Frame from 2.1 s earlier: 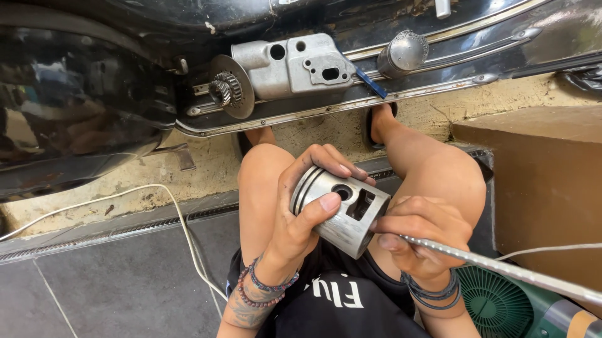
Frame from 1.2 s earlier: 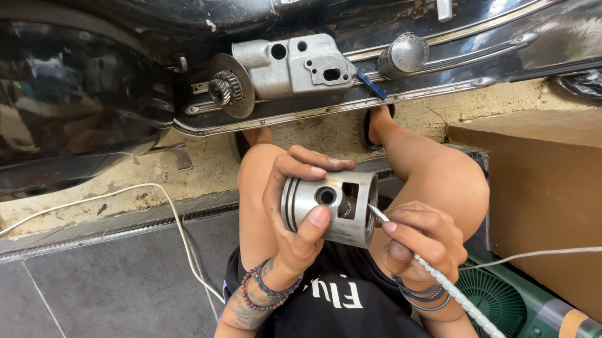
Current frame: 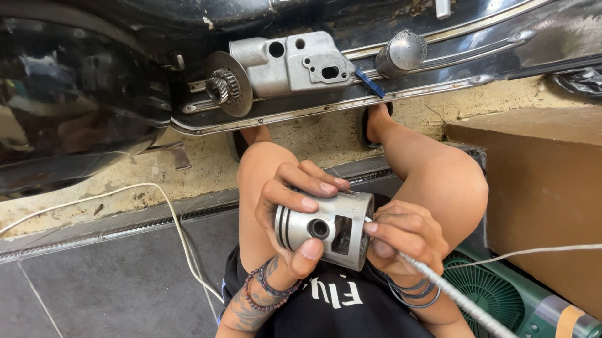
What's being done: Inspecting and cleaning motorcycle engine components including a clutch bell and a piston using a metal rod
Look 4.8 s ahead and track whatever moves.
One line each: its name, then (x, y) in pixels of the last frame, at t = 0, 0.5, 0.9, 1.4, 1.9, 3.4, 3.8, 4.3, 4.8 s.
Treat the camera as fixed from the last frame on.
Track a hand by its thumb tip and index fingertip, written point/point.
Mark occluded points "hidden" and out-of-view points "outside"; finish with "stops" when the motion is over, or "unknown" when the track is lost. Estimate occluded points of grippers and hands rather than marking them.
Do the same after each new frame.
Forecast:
silver metal piston with ring grooves: (325, 227) (333, 226) (344, 223) (345, 225) (345, 205) (364, 150) (364, 147) (356, 154) (347, 162)
long metal screwdriver rod: (447, 287) (450, 285) (499, 222) (497, 242) (475, 266) (574, 239) (541, 235) (512, 263) (520, 267)
left hand: (316, 241)/(313, 208) (321, 237)/(320, 205) (342, 228)/(337, 198) (325, 218)/(336, 191) (316, 183)/(338, 162) (344, 102)/(359, 97) (346, 99)/(357, 101) (333, 108)/(348, 108) (327, 117)/(340, 116)
right hand: (380, 236)/(373, 225) (387, 240)/(379, 224) (397, 203)/(387, 207) (443, 233)/(414, 220) (439, 243)/(425, 221) (452, 185)/(429, 154) (414, 185)/(384, 156) (413, 193)/(396, 157) (400, 184)/(380, 156)

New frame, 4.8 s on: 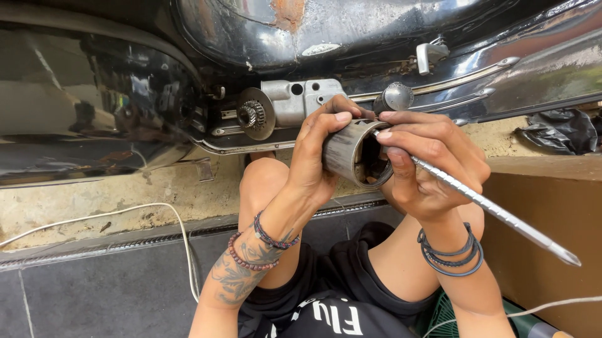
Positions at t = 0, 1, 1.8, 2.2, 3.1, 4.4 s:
silver metal piston with ring grooves: (359, 153) (337, 155) (342, 137) (336, 121) (322, 102) (379, 138)
long metal screwdriver rod: (475, 196) outside (427, 223) (519, 197) (473, 147) (521, 185)
left hand: (347, 118)/(354, 121) (323, 120)/(331, 118) (337, 101)/(346, 103) (329, 89)/(336, 97) (303, 111)/(329, 93) (366, 133)/(387, 103)
right hand: (398, 145)/(384, 137) (600, 201)/(572, 181) (433, 211)/(425, 210) (515, 165)/(497, 143) (463, 137)/(420, 106) (486, 164)/(454, 167)

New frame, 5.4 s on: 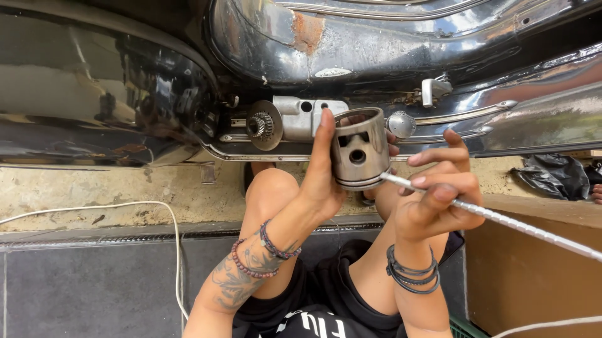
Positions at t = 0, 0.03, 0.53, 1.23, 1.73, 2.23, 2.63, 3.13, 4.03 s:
silver metal piston with ring grooves: (360, 148) (359, 146) (353, 122) (380, 168) (414, 218) (374, 176) (368, 182) (363, 173) (365, 177)
long metal screwdriver rod: (491, 215) (493, 214) (470, 188) (429, 185) (500, 179) (523, 192) (486, 223) (485, 221) (474, 228)
left hand: (326, 112)/(385, 127) (324, 110)/(384, 123) (341, 126)/(349, 109) (372, 126)/(386, 146) (409, 236)/(419, 187) (354, 142)/(398, 148) (345, 135)/(390, 136) (327, 140)/(382, 132) (334, 147)/(390, 143)
right hand: (453, 188)/(427, 186) (457, 187)/(431, 182) (452, 176)/(436, 138) (433, 179)/(425, 139) (524, 164)/(511, 141) (507, 185)/(494, 166) (456, 218)/(447, 194) (442, 204)/(415, 186) (431, 215)/(413, 195)

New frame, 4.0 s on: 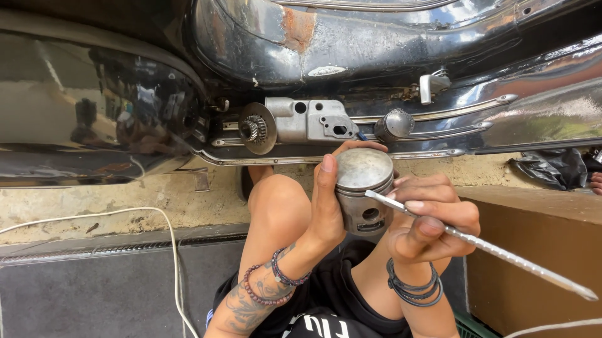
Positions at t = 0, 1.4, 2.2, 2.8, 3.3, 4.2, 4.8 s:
silver metal piston with ring grooves: (364, 190) (358, 191) (356, 198) (356, 204) (358, 200) (360, 203) (357, 195)
long metal screwdriver rod: (480, 244) (462, 267) (489, 253) (501, 234) (500, 249) (469, 279) (433, 273)
left hand: (330, 161)/(389, 151) (322, 168)/(381, 149) (335, 187)/(365, 152) (325, 177)/(380, 136) (323, 169)/(378, 147) (347, 188)/(381, 163) (335, 166)/(368, 154)
right hand: (435, 231)/(415, 207) (409, 246)/(401, 218) (435, 229)/(421, 212) (467, 227)/(435, 207) (455, 233)/(433, 208) (433, 260)/(420, 236) (395, 244)/(393, 225)

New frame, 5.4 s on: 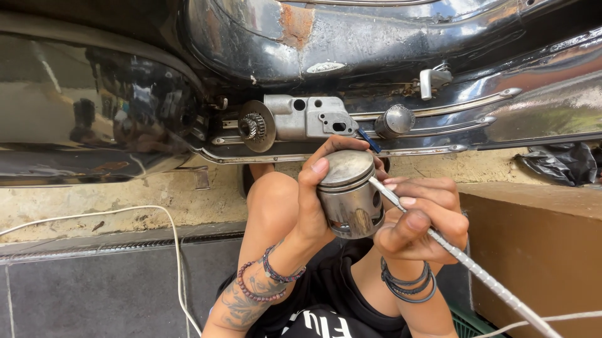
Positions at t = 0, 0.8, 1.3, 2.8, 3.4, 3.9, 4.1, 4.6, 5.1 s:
silver metal piston with ring grooves: (350, 194) (345, 207) (349, 209) (355, 202) (360, 198) (371, 199) (372, 203) (368, 205) (356, 204)
long metal screwdriver rod: (465, 259) (465, 277) (478, 269) (482, 230) (486, 222) (500, 226) (492, 231) (490, 241) (475, 272)
left hand: (326, 163)/(364, 151) (318, 165)/(358, 150) (321, 160)/(364, 151) (353, 185)/(375, 159) (354, 184)/(373, 156) (377, 208)/(382, 139) (372, 203)/(393, 158) (361, 201)/(391, 163) (337, 197)/(382, 160)
right hand: (423, 214)/(415, 203) (424, 262)/(414, 234) (438, 252)/(427, 229) (450, 220)/(425, 218) (448, 211)/(421, 211) (483, 213)/(452, 209) (464, 221)/(437, 215) (470, 231)/(446, 218) (436, 253)/(428, 230)

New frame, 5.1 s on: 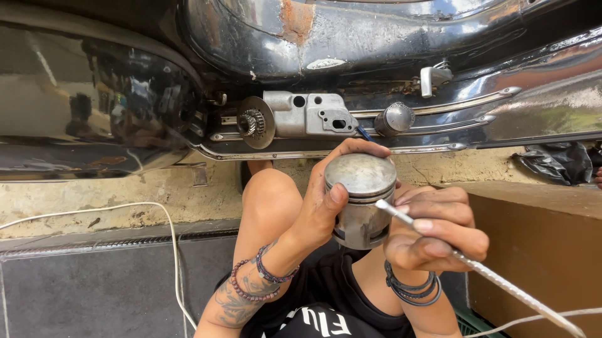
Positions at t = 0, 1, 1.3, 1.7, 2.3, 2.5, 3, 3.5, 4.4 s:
silver metal piston with ring grooves: (360, 200) (360, 198) (360, 195) (345, 185) (391, 228) (444, 207) (548, 191) (419, 209) (421, 262)
long metal screwdriver rod: (480, 269) (470, 242) (487, 248) (504, 207) (562, 268) outside outside outside outside
left hand: (342, 192)/(386, 156) (338, 169)/(386, 153) (333, 161)/(381, 144) (302, 144)/(362, 123) (333, 184)/(405, 171) (399, 149)/(479, 127) (485, 118)/(569, 109) (366, 160)/(423, 147) (358, 202)/(433, 188)
right hand: (441, 250)/(432, 226) (433, 228)/(409, 208) (451, 219)/(425, 203) (476, 190)/(474, 172) (473, 238)/(473, 214) (559, 240)/(548, 208) outside (502, 251)/(497, 227) (518, 284)/(503, 267)

